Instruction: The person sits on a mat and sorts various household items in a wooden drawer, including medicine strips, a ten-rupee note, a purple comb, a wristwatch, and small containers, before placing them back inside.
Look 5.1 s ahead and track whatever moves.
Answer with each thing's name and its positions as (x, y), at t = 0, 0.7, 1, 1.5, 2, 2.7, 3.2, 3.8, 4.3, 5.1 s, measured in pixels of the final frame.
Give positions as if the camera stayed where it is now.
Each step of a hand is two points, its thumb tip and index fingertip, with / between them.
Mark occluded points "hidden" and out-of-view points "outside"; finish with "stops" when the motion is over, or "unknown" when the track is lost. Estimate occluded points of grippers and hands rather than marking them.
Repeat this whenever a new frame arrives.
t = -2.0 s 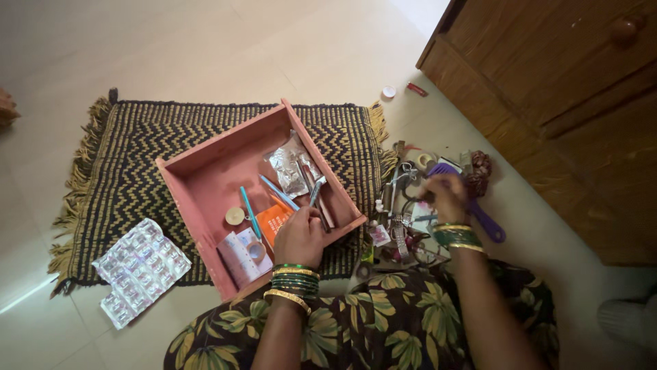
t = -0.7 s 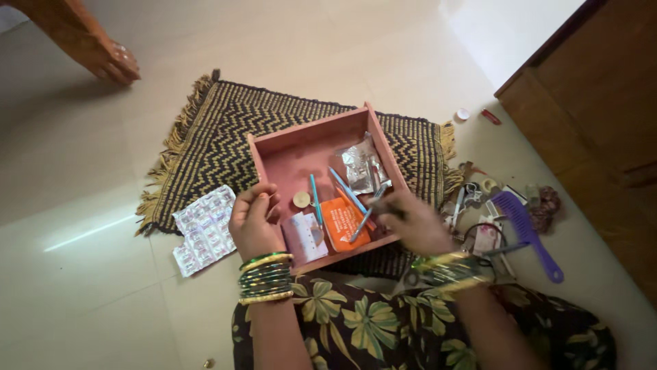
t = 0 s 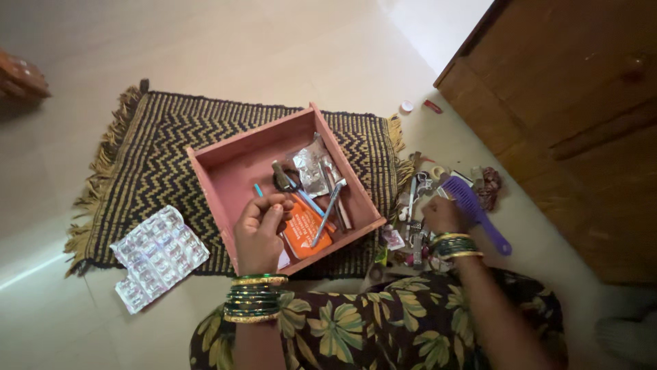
white pen: (412, 198) (465, 210) (442, 233) (383, 226) (278, 204) (312, 206) (312, 199) stops
tangled white string: hidden hidden hidden hidden hidden (450, 211) (480, 201) (448, 220) (467, 222) (296, 215)
left hand: (274, 205)/(279, 199) (290, 206)/(294, 202) (356, 221)/(360, 216) (381, 217)/(384, 211) (253, 192)/(255, 184) (299, 195)/(301, 187) (380, 215)/(380, 203) (366, 215)/(365, 212) (350, 210)/(351, 204) (288, 196)/(295, 200)
right hand: (422, 205)/(427, 210) (459, 209)/(461, 197) (439, 231)/(442, 204) (414, 251)/(409, 239) (488, 215)/(485, 212) (408, 234)/(407, 216) (490, 197)/(491, 178) (449, 234)/(450, 222) (459, 227)/(462, 219) (418, 212)/(415, 202)

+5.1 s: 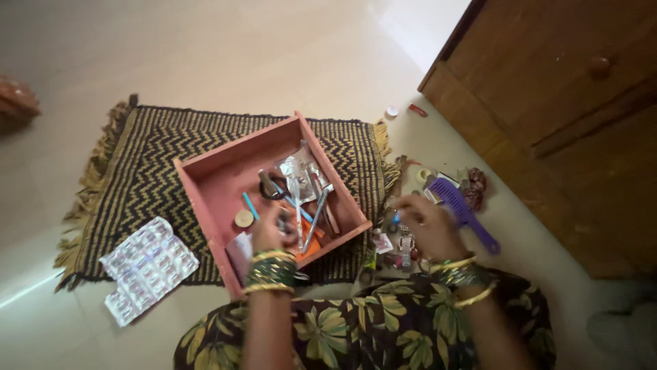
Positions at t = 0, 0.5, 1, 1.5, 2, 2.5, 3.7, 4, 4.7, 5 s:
tangled white string: (284, 222) (216, 165) (215, 181) stops
gold wristwatch: (396, 185) (396, 185) (401, 177) (388, 183) (264, 176) (268, 146) (265, 166) stops
purple comb: (460, 210) (460, 210) (460, 210) (460, 210) (460, 210) (460, 210) (460, 210) (460, 202) (555, 249) (541, 249)
left hand: (277, 204)/(284, 208) (242, 166)/(236, 162) (266, 161)/(268, 156) (380, 200)/(373, 182) (272, 180)/(273, 183) (269, 149)/(271, 148) (329, 244)/(324, 226) (319, 247)/(313, 231) (307, 247)/(311, 220) (307, 254)/(306, 228)
right hand: (401, 216)/(398, 206) (415, 201)/(417, 201) (391, 197)/(403, 199) (404, 190)/(403, 181) (374, 204)/(365, 194) (466, 188)/(462, 184) (475, 219)/(474, 219) (467, 226)/(470, 221) (552, 245)/(555, 244) (529, 241)/(532, 243)

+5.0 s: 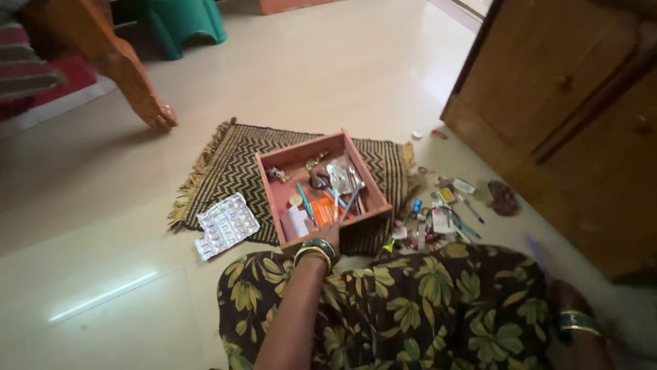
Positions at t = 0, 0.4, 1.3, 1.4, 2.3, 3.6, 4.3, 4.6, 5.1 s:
purple comb: (540, 257) (377, 217) (273, 213) (279, 215) (291, 224) stops
small pink and white sachet: (399, 232) (399, 232) (399, 232) (399, 232) (412, 249) hidden (333, 245) stops
silver digital wristwatch: (421, 236) hidden hidden hidden hidden (433, 252) (404, 258) (398, 247) (393, 245)
left hand: (333, 248)/(335, 228) (292, 230)/(295, 224) (259, 225)/(258, 217) (268, 224)/(268, 218) (400, 258)/(396, 246) (362, 237)/(358, 237) (397, 253)/(406, 256) (390, 245)/(397, 233) (387, 244)/(400, 248)
right hand: (537, 259)/(543, 264) (394, 245)/(391, 241) (427, 249)/(427, 246) (455, 258)/(458, 252) (421, 253)/(418, 254) (433, 265)/(444, 262) (441, 307)/(436, 297) (434, 302)/(426, 294) (402, 255)/(400, 232)

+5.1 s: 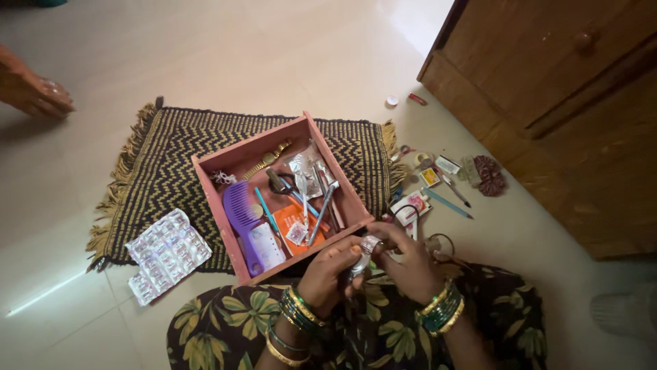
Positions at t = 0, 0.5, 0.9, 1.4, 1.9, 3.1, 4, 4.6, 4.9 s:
silver digital wristwatch: (363, 255) (363, 252) (353, 248) (363, 260) (360, 275) (289, 185) (289, 195) (294, 197) (294, 197)
pink thread spool: hidden hidden hidden (401, 252) (375, 261) (449, 249) stops
left hand: (357, 248)/(373, 249) (355, 248)/(360, 253) (355, 253)/(361, 241) (358, 256)/(366, 253) (373, 273)/(372, 278) (270, 175)/(289, 174) (265, 169)/(305, 165) (259, 169)/(315, 168) (259, 167)/(316, 168)
right hand: (376, 254)/(372, 226) (393, 251)/(392, 229) (391, 265)/(388, 262) (419, 247)/(410, 248) (397, 238)/(396, 238) (463, 221)/(465, 216) (463, 227)/(460, 222) (458, 224)/(456, 222) (458, 227)/(455, 224)

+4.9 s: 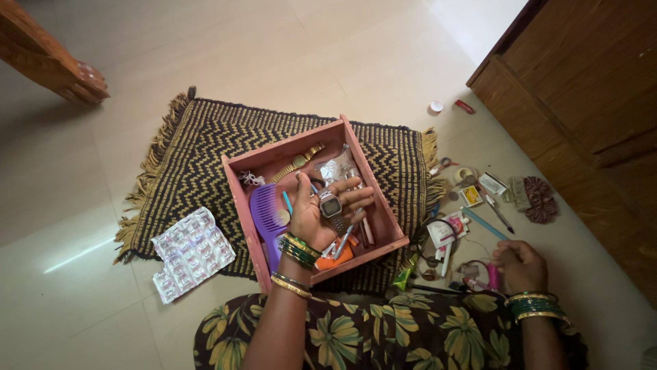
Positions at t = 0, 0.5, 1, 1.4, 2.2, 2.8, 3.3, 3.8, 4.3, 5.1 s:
silver digital wristwatch: (330, 207) (322, 195) (351, 226) (339, 198) (340, 189) stops
small clear plastic case: (492, 184) (492, 184) (492, 184) (492, 184) (492, 184) (492, 184) (490, 184) (426, 225) (424, 219) (395, 196)
translucent hair clip: (516, 191) (516, 191) (516, 191) (516, 191) (516, 191) hidden hidden hidden (524, 200) (433, 189)
left hand: (297, 174)/(357, 180) (333, 189)/(337, 196) (350, 214)/(353, 190) (340, 203)/(338, 179) (381, 259)/(380, 242) (412, 218)/(410, 200) (427, 233)/(431, 233) (415, 220)/(421, 222) (421, 228)/(426, 212) (417, 194)/(414, 190)
right hand: (504, 250)/(500, 246) (509, 250)/(504, 248) (506, 251)/(503, 247) (505, 250)/(502, 246) (502, 251)/(500, 247) (501, 187)/(502, 186) (501, 184)/(501, 185) (504, 201)/(503, 202) (515, 206)/(528, 196) (465, 177)/(451, 176)

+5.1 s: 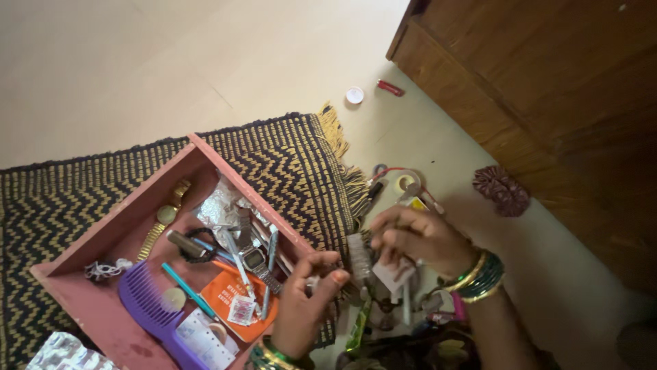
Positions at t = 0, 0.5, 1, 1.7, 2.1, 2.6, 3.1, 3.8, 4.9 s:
small clear plastic case: (313, 283) (300, 271) (284, 282) (237, 283) (213, 284) hidden hidden hidden hidden
translucent hair clip: (358, 255) (357, 272) stops
short red USB cable: (408, 172) (408, 172) (401, 174) (197, 224) (197, 239) (192, 237) stops
roll of clear tape: (407, 184) (407, 184) (407, 184) (407, 184) (407, 184) (399, 181) (381, 204) (326, 318) (256, 283)
small grey ring: (380, 170) (380, 170) (380, 170) (380, 170) (380, 170) (380, 170) (380, 170) (380, 170) (429, 180)
left hand: (339, 275)/(336, 261) (311, 261)/(319, 253) (299, 265)/(302, 254) (216, 263)/(222, 247) (180, 253)/(215, 255) (199, 254)/(186, 239) (290, 256)/(306, 242) (335, 287)/(344, 293) (258, 260)/(244, 230)
right hand: (391, 232)/(375, 227) (425, 195)/(433, 196) (430, 195)/(424, 187) (443, 179)/(443, 175) (394, 193)/(399, 174) (397, 199)/(399, 183) (388, 224)/(383, 208) (337, 270)/(331, 257) (425, 181)/(424, 172)

